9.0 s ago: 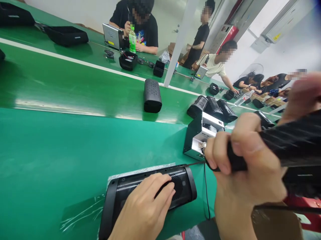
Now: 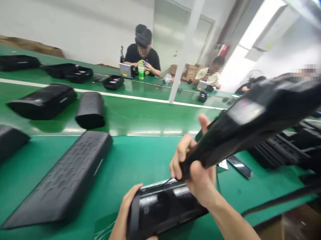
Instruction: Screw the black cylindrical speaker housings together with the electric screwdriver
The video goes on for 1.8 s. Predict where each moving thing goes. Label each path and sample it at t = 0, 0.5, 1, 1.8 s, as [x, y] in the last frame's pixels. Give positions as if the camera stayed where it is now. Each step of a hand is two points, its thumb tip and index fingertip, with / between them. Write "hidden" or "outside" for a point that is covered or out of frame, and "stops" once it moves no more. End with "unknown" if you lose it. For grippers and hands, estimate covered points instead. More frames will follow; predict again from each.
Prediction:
black electric screwdriver: [246, 127] [281, 121] [298, 134] [181, 121]
black cylindrical speaker housing: [168, 208] [168, 208] [168, 207] [176, 205]
right hand: [195, 161]/[194, 160] [244, 126]/[255, 124] [242, 132]/[270, 110] [127, 152]/[148, 111]

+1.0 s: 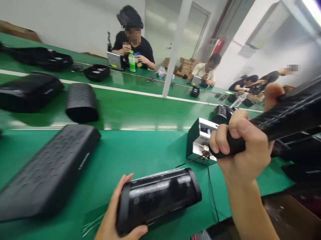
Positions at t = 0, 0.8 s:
black electric screwdriver: [278, 120] [160, 100]
black cylindrical speaker housing: [160, 199] [168, 196]
left hand: [147, 217]/[125, 176] [151, 224]/[131, 177]
right hand: [229, 121]/[255, 99] [106, 140]/[127, 93]

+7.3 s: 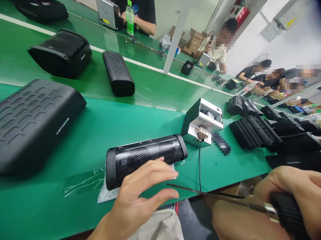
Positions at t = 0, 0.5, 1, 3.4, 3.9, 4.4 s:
left hand: [176, 188]/[177, 176] [166, 162]/[170, 148] [163, 163]/[170, 150] [140, 175]/[122, 142] [143, 178]/[125, 142] [134, 169]/[119, 140]

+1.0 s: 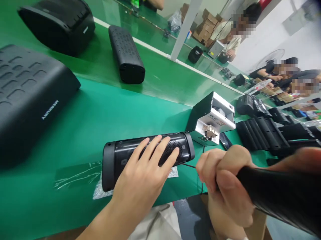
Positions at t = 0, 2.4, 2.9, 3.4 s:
left hand: [166, 161]/[175, 149] [140, 171]/[122, 136] [143, 175]/[125, 137] [134, 164]/[118, 133]

